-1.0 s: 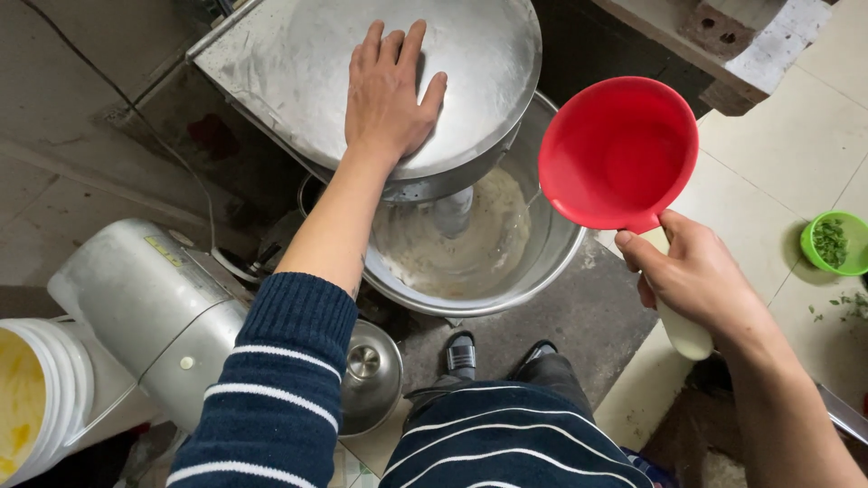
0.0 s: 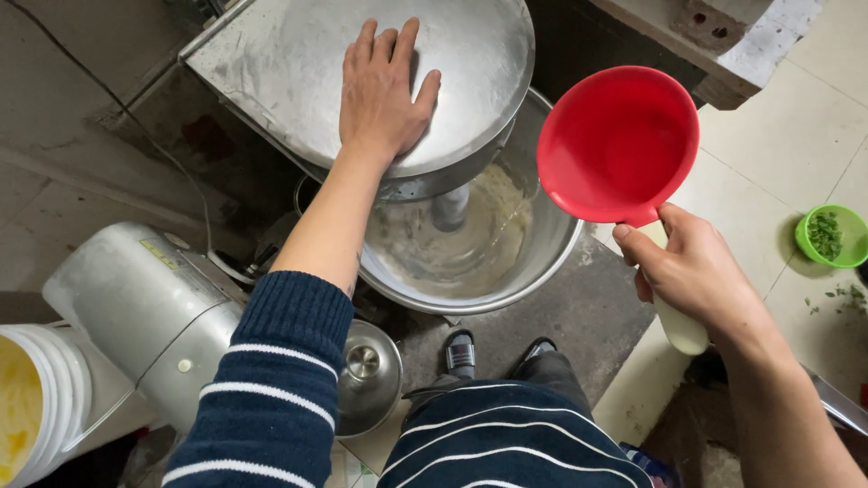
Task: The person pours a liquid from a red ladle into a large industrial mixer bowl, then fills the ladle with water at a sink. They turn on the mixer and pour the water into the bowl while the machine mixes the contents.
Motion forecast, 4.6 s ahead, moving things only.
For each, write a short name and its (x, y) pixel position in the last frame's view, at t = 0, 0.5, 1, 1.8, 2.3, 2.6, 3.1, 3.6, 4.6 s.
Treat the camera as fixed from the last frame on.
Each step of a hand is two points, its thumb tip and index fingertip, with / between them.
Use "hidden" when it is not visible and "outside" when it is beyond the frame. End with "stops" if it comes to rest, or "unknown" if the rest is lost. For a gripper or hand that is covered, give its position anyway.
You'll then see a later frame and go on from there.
red ladle with cream handle: (625, 165) (629, 166) (629, 171) (639, 186) (645, 185) (651, 173) (648, 162) (640, 158) (634, 152)
right hand: (620, 233)/(627, 239) (621, 233)/(628, 241) (619, 237)/(626, 243) (625, 244)/(635, 265) (631, 245)/(637, 260) (635, 239)/(646, 255) (635, 229)/(646, 249) (627, 226)/(637, 238) (622, 223)/(631, 239)

